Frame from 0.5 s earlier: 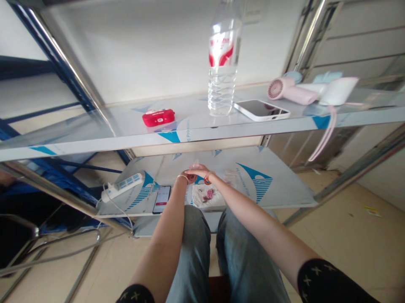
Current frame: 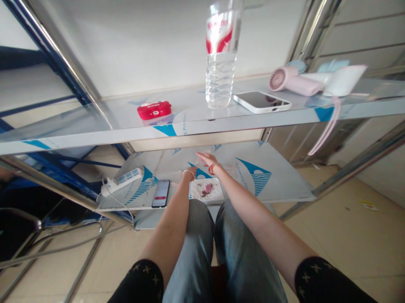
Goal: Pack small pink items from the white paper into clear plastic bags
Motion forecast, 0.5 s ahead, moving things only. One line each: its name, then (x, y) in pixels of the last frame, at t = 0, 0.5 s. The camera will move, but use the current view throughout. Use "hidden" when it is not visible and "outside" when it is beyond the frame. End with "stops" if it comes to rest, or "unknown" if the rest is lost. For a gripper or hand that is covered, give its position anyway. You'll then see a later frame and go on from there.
small clear plastic bag with pink items: (204, 161) (212, 160)

